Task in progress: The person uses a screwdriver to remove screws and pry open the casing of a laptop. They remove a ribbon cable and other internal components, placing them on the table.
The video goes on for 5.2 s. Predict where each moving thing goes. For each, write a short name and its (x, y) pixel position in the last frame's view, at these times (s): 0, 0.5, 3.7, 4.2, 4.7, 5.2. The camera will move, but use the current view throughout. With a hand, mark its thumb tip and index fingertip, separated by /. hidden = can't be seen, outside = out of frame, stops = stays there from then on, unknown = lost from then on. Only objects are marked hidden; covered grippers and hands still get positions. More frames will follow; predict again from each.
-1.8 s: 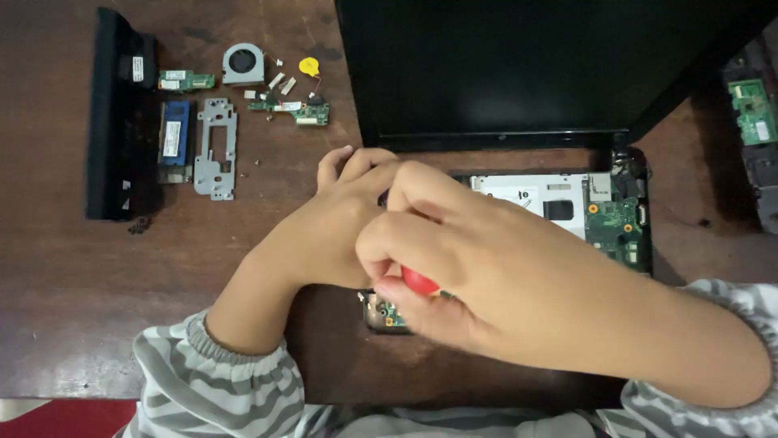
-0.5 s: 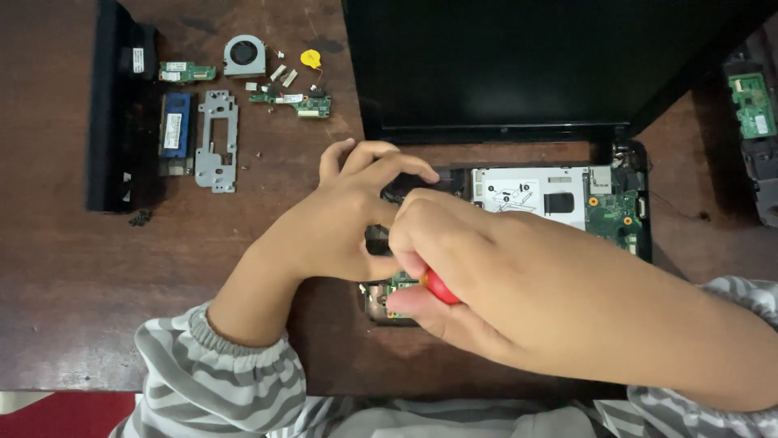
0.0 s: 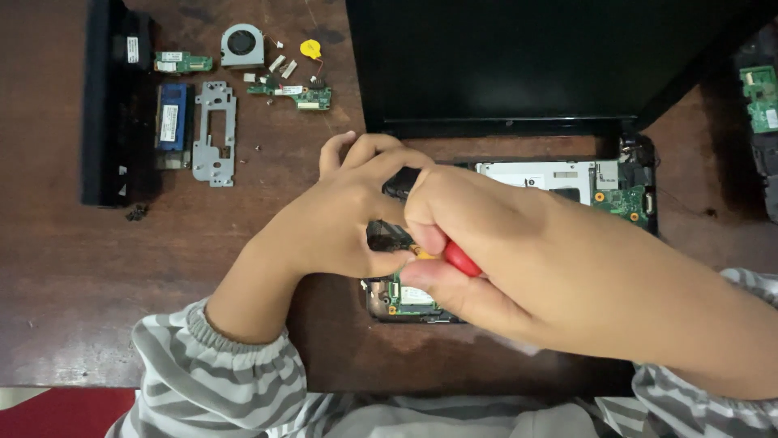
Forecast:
yellow screwdriver with red cap: (447, 255) (456, 243) hidden (437, 227) (454, 229) (451, 228)
left hand: (423, 258)/(422, 245) (425, 257)/(421, 249) (424, 256)/(418, 243) (401, 294)/(396, 287) outside (330, 184)/(345, 181)
right hand: (421, 276)/(452, 256) (420, 256)/(454, 244) unknown

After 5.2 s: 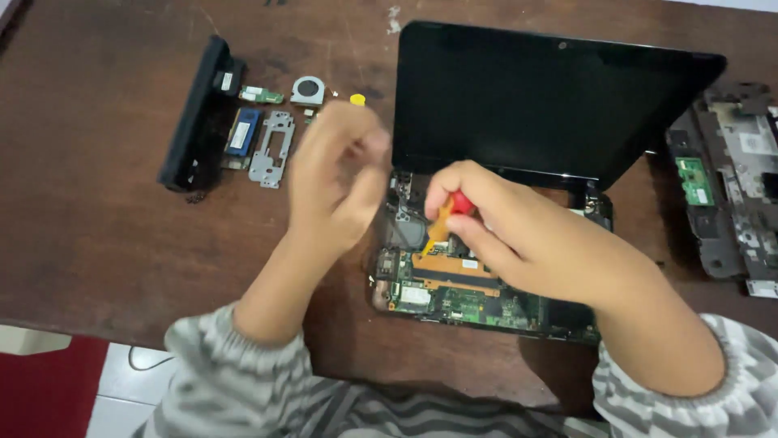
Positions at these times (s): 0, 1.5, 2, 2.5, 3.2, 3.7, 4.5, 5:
yellow screwdriver with red cap: (444, 221) (434, 232) (436, 219) (442, 220) (447, 220) (457, 212) (459, 216) (515, 196)
small silver screw: (421, 257) (421, 257) (421, 257) (421, 257) (421, 257) (421, 257) (421, 257) (373, 220)
left hand: (364, 168)/(377, 163) (411, 199)/(426, 191) (412, 200)/(428, 191) (417, 212)/(426, 207) (418, 215)/(426, 211) (420, 219)/(425, 214) (419, 216)/(423, 213) (402, 242)/(425, 231)
right hand: (453, 221)/(436, 217) (449, 232)/(431, 239) (438, 214)/(450, 206) (462, 211)/(452, 198) (453, 214)/(459, 203) (478, 213)/(464, 191) (466, 219)/(474, 187) (551, 189)/(549, 159)

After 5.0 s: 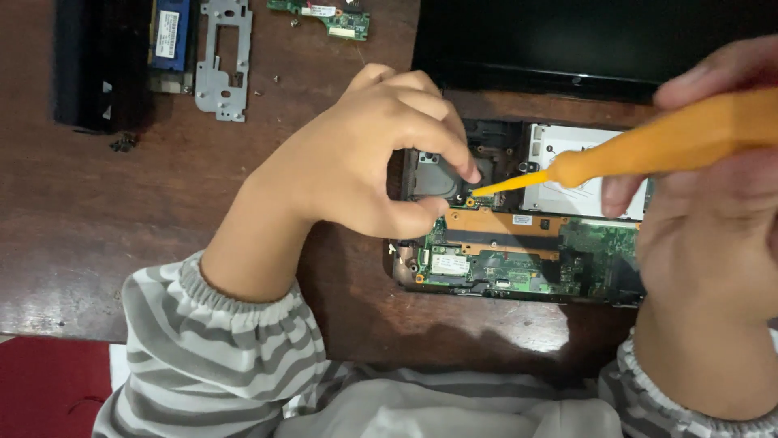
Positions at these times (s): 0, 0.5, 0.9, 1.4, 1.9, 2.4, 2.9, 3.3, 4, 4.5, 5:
yellow screwdriver with red cap: (644, 148) (690, 141) (680, 173) (673, 182) (670, 187) (669, 187) (667, 187) (663, 190) (620, 204) (582, 219) (557, 222)
small silver screw: (385, 167) (320, 120) (272, 84) (270, 90) (272, 92) (273, 95) stops
left hand: (436, 206)/(469, 189) (334, 85)/(331, 87) (251, 80)/(262, 79) (251, 93)/(263, 90) (257, 95)/(274, 93) (248, 96)/(267, 95) (245, 106)/(269, 86) (253, 102)/(277, 91) (447, 242)/(434, 208) (449, 240)/(431, 210) (457, 235)/(471, 190)
right hand: (765, 154)/(707, 78) outside/(741, 185) outside/(725, 225) outside/(715, 227) outside/(713, 239) outside/(714, 238) outside/(716, 236) outside/(672, 203) (683, 233)/(688, 159) (539, 264)/(627, 179) (562, 229)/(539, 237)

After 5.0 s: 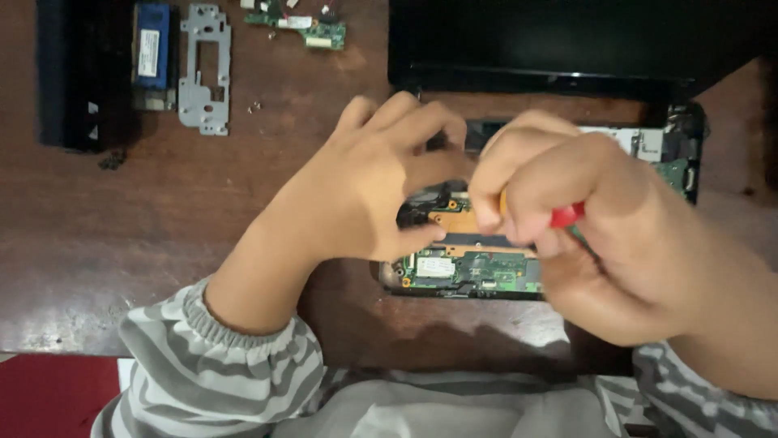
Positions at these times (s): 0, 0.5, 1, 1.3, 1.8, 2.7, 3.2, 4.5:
yellow screwdriver with red cap: (535, 212) (523, 178) (541, 201) (576, 188) (548, 183) (540, 202) (562, 175) (556, 195)
left hand: (447, 230)/(458, 185) (453, 233)/(455, 215) (456, 230)/(446, 218) (459, 229)/(454, 211) (453, 229)/(456, 215) (470, 212)/(459, 207) (454, 220)/(452, 219) (458, 218)/(462, 212)
right hand: (542, 219)/(516, 228) (576, 173)/(461, 192) (545, 223)/(502, 217) (544, 203)/(498, 218) (536, 188)/(571, 172) (522, 205)/(480, 184) (595, 192)/(604, 127) (563, 225)/(582, 159)

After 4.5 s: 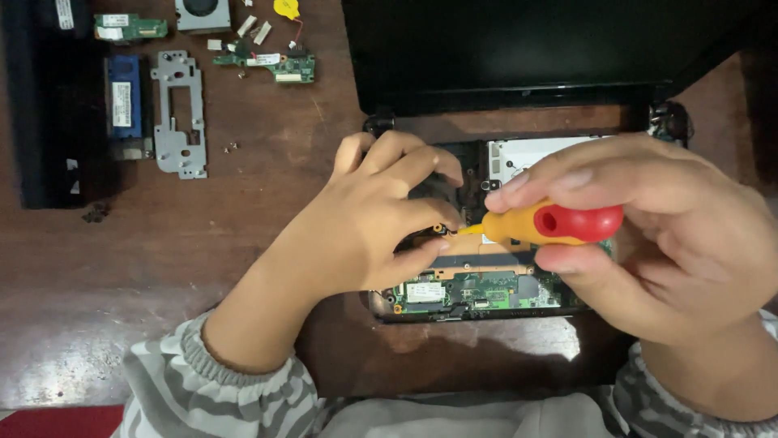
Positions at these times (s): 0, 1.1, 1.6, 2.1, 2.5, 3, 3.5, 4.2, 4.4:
yellow screwdriver with red cap: (535, 224) hidden hidden hidden (660, 220) (595, 275) (593, 270) (546, 318) (531, 314)
small silver screw: (451, 232) (230, 144) (235, 148) (235, 147) (238, 147) stops
left hand: (447, 240)/(450, 232) (221, 146)/(217, 148) (226, 153)/(222, 157) (225, 155)/(223, 156) (251, 150)/(237, 135) (441, 283)/(442, 235) (428, 295)/(436, 238) (429, 273)/(426, 238) (428, 275)/(427, 242)

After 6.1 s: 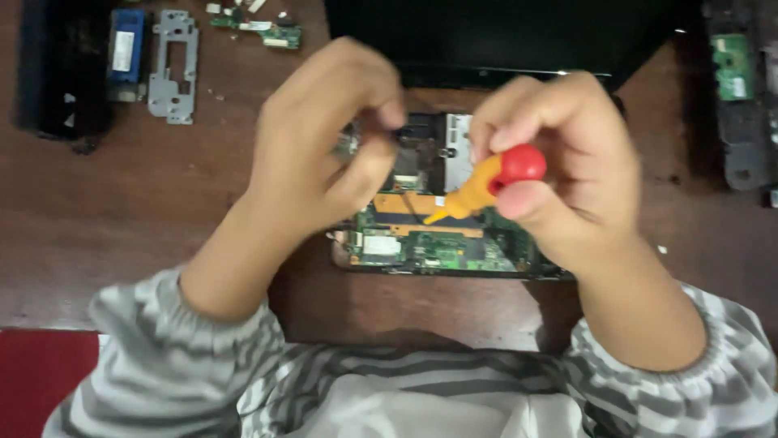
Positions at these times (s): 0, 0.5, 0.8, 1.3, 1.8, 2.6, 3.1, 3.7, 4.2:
yellow screwdriver with red cap: (480, 189) (451, 197) (462, 205) (487, 191) (487, 198) (461, 200) (462, 184) (491, 199) (487, 188)
left hand: (371, 126)/(391, 139) (402, 188)/(405, 175) (385, 192)/(370, 190) (367, 197)/(355, 187) (372, 205)/(364, 186) (403, 230)/(414, 211) (397, 218)/(406, 217) (405, 217)/(401, 214) (404, 213)/(403, 210)
right hand: (508, 192)/(508, 143) (523, 212)/(484, 212) (508, 206)/(504, 239) (542, 175)/(518, 165) (517, 173)/(503, 225) (510, 226)/(491, 187) (529, 200)/(498, 155) (523, 200)/(518, 184) (528, 170)/(518, 199)

